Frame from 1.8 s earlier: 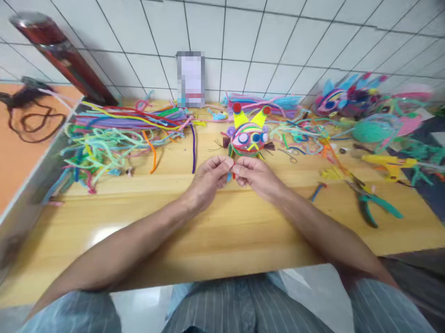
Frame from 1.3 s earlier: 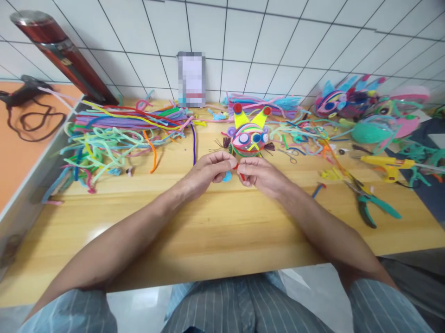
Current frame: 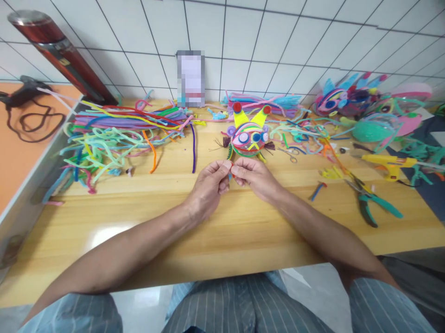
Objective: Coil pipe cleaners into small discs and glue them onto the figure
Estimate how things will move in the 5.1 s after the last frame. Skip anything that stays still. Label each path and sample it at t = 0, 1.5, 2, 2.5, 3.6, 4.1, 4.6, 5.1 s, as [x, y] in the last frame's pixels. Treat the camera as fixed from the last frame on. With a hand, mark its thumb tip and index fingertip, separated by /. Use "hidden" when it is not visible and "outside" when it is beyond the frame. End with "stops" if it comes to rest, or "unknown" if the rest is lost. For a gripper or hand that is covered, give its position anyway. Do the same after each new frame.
right hand: [230, 167]/[236, 172] [231, 166]/[236, 172] [237, 166]/[240, 171] [236, 160]/[238, 163] [237, 167]/[234, 158] [235, 166]/[233, 164] [236, 164]/[233, 161] [235, 167]/[234, 165]

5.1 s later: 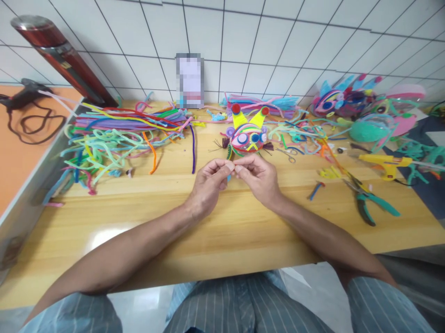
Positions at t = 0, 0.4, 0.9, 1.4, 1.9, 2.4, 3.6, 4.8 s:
red pipe cleaner disc: [234, 166] [236, 163] [236, 162] [235, 168] [237, 168] [240, 170] [294, 198] [250, 182]
left hand: [237, 164]/[231, 170] [236, 158]/[233, 166] [234, 160]/[232, 166] [235, 163]/[233, 171] [235, 165]/[232, 173] [235, 166]/[230, 172] [283, 194]/[266, 193] [251, 182]/[245, 184]
right hand: [234, 167]/[233, 165] [238, 163]/[240, 158] [236, 164]/[240, 161] [236, 170]/[239, 167] [237, 169]/[238, 169] [234, 171]/[235, 168] [274, 194]/[273, 183] [251, 183]/[248, 177]

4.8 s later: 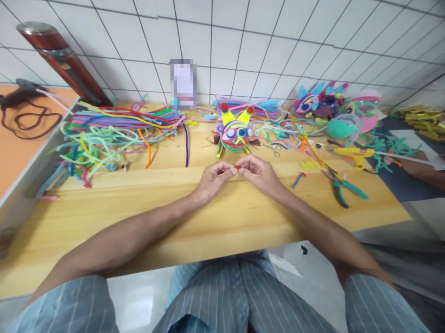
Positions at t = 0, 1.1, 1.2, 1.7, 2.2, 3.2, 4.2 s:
red pipe cleaner disc: [238, 167] [238, 173] [238, 174] [238, 175] [240, 172] [244, 174] [244, 174]
left hand: [239, 170]/[234, 173] [239, 174]/[235, 178] [239, 175]/[235, 178] [240, 177]/[235, 179] [230, 158]/[233, 168] [193, 134]/[226, 166] [233, 170]/[228, 179]
right hand: [239, 172]/[237, 167] [239, 175]/[237, 173] [238, 175]/[238, 173] [239, 176]/[238, 173] [242, 172]/[238, 172] [217, 197]/[226, 201] [300, 161]/[300, 155]

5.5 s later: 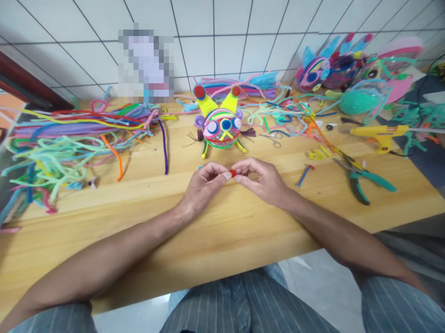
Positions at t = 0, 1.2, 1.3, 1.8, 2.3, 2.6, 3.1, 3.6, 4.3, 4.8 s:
red pipe cleaner disc: [233, 173] [236, 177] [236, 177] [237, 181] [236, 179] stops
left hand: [234, 173]/[226, 176] [238, 179]/[232, 184] [238, 181]/[233, 185] [239, 179]/[234, 187] [241, 180]/[234, 185] [238, 180]/[233, 184] [237, 180]/[231, 184] [235, 177]/[230, 183] [238, 182]/[233, 186] [239, 180]/[234, 185]

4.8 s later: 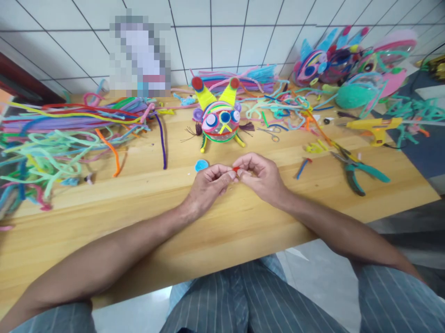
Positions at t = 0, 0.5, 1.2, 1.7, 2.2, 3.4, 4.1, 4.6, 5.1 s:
red pipe cleaner disc: [236, 170] [235, 171] [235, 170] [232, 175] hidden [238, 187] stops
yellow hot glue gun: [375, 127] [375, 127] [375, 127] [375, 127] [375, 127] [372, 117] [435, 111] [433, 89] [350, 67]
left hand: [239, 172]/[234, 178] [237, 172]/[232, 181] [237, 173]/[232, 181] [237, 178]/[230, 184] [234, 176]/[227, 185] [234, 187]/[234, 195] [238, 190]/[235, 196] [235, 189]/[235, 196] [233, 188]/[235, 194]
right hand: [235, 173]/[235, 169] [240, 168]/[236, 166] [237, 171]/[234, 169] [236, 175]/[233, 176] [236, 172]/[234, 174] [364, 130]/[375, 128] [403, 129]/[420, 127] [392, 115]/[391, 123] [324, 100]/[319, 98]

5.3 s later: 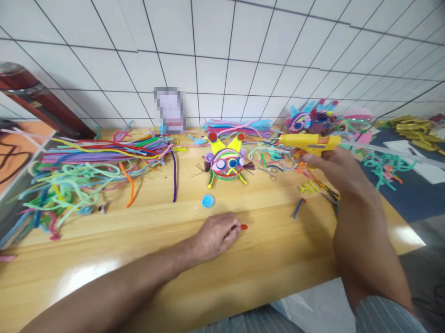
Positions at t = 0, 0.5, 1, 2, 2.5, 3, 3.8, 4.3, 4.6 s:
red pipe cleaner disc: [244, 227] [244, 226] [242, 226] [241, 214] [241, 218] [251, 201] [258, 195] [250, 198] [251, 198]
yellow hot glue gun: [311, 143] [331, 151] [357, 153] [377, 186] [373, 186] stops
blue pipe cleaner disc: [208, 201] [208, 201] [208, 201] [208, 201] [208, 201] [208, 201] [208, 201] [205, 198] [199, 193]
left hand: [237, 227]/[238, 234] [238, 227]/[238, 235] [237, 226]/[238, 231] [235, 216]/[232, 224] [235, 220]/[234, 226] [234, 219]/[231, 223] [208, 205]/[208, 202] [204, 202]/[205, 200] [196, 200]/[199, 196]
right hand: [298, 158]/[295, 151] [314, 164]/[312, 164] [346, 165]/[343, 163] [369, 195]/[376, 200] [246, 220]/[242, 214] [255, 198]/[252, 199] [269, 198]/[268, 197] [253, 198]/[247, 199] [309, 166]/[303, 165]

